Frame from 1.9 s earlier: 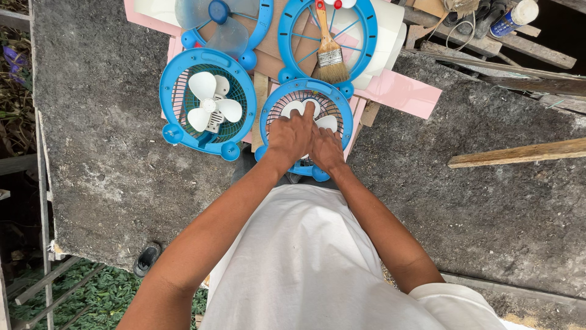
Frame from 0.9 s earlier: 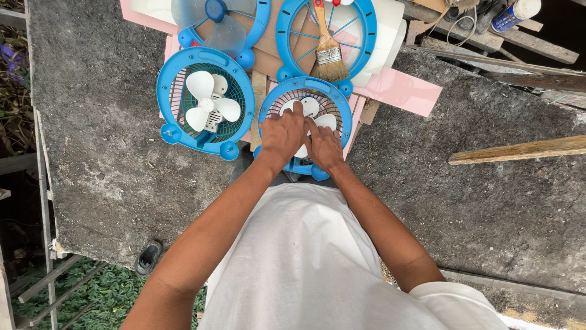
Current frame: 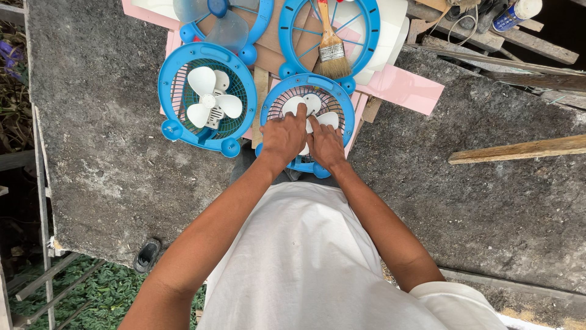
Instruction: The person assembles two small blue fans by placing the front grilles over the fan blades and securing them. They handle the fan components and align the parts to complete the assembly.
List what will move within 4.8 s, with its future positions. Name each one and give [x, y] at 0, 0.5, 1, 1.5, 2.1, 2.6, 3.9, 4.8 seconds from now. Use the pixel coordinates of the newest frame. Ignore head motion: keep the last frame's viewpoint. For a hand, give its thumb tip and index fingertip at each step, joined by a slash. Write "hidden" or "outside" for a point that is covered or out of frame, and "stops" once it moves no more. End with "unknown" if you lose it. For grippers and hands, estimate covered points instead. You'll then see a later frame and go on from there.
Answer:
left hand: [301, 137]/[296, 111] [305, 123]/[293, 109] [309, 124]/[293, 117] [308, 133]/[302, 103] [305, 132]/[298, 109] [312, 123]/[298, 116] [311, 127]/[294, 117] [277, 142]/[270, 138]

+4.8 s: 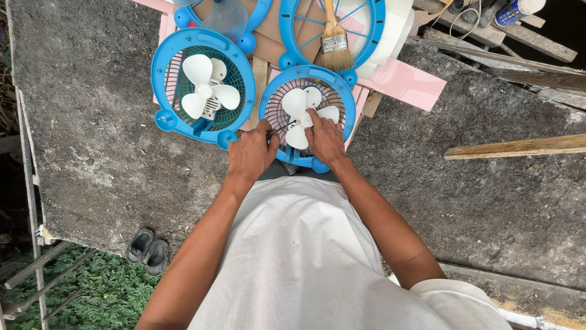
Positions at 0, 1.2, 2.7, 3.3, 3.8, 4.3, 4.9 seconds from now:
left hand: [276, 135]/[269, 131] [283, 140]/[269, 133] [275, 124]/[265, 116] [273, 131]/[267, 110] [281, 127]/[270, 118] [269, 139]/[273, 122] [272, 141]/[270, 116]
right hand: [308, 130]/[311, 109] [309, 130]/[312, 109] [299, 141]/[304, 109] stops

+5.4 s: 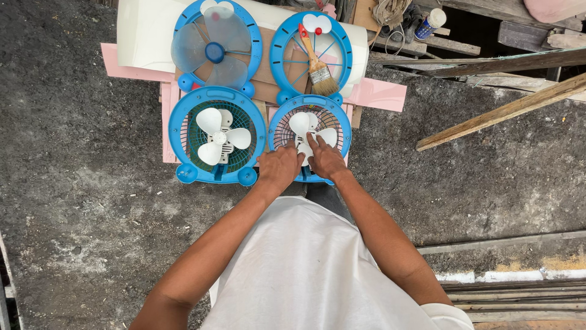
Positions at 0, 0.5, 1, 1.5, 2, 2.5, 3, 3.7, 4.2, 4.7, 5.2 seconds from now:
small dark-handled screwdriver: hidden hidden hidden hidden hidden hidden hidden hidden hidden [311, 149] [349, 163]
left hand: [303, 155]/[289, 152] [306, 157]/[299, 143] [304, 154]/[296, 143] [305, 155]/[306, 144] [303, 151]/[292, 147] [306, 149]/[299, 137] [308, 153]/[307, 138] [304, 153]/[309, 141] [309, 151]/[308, 143] [318, 157]/[309, 148] [297, 171]/[305, 141]
right hand: [310, 160]/[310, 133] [311, 161]/[310, 133] [310, 160]/[311, 133] [312, 159]/[312, 132] [311, 160]/[311, 133] [311, 159]/[312, 132] [310, 158]/[312, 132] [310, 158]/[311, 132] [310, 159]/[311, 133] [309, 159]/[308, 142] [343, 165]/[344, 158]

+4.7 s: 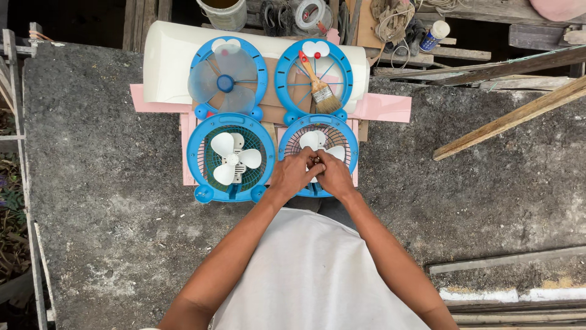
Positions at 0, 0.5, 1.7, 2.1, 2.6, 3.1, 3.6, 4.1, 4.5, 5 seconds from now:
small dark-handled screwdriver: [317, 159] [354, 171] [341, 167] hidden hidden hidden hidden hidden hidden hidden
left hand: [323, 167]/[315, 159] [307, 182]/[312, 152] [299, 176]/[312, 150] [302, 178]/[310, 150] stops
right hand: [316, 169]/[314, 153] [349, 174]/[350, 166] [339, 169]/[347, 160] [341, 167]/[349, 155] [339, 164]/[349, 152] [336, 164]/[348, 150] [339, 163]/[349, 150] [335, 161]/[348, 150] [337, 158]/[348, 145] [340, 158]/[353, 144]

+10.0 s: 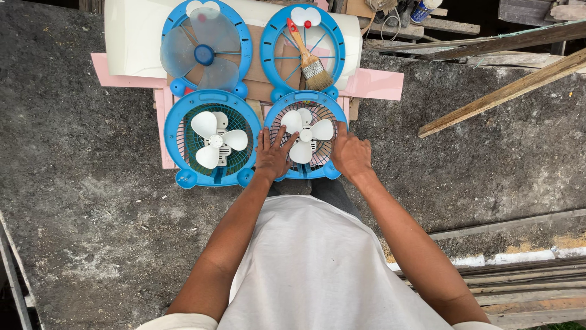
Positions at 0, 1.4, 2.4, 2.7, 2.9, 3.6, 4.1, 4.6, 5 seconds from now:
small dark-handled screwdriver: hidden [334, 142] [322, 164] [319, 163] [318, 163] [317, 160] [318, 160] [314, 161] [313, 164]
right hand: [337, 141]/[343, 123] [339, 143]/[343, 139] [325, 168]/[330, 164] [323, 169]/[329, 157] [323, 169]/[327, 158] [322, 168]/[325, 154] [328, 169]/[327, 160] [323, 169]/[322, 162] [315, 169]/[318, 160]

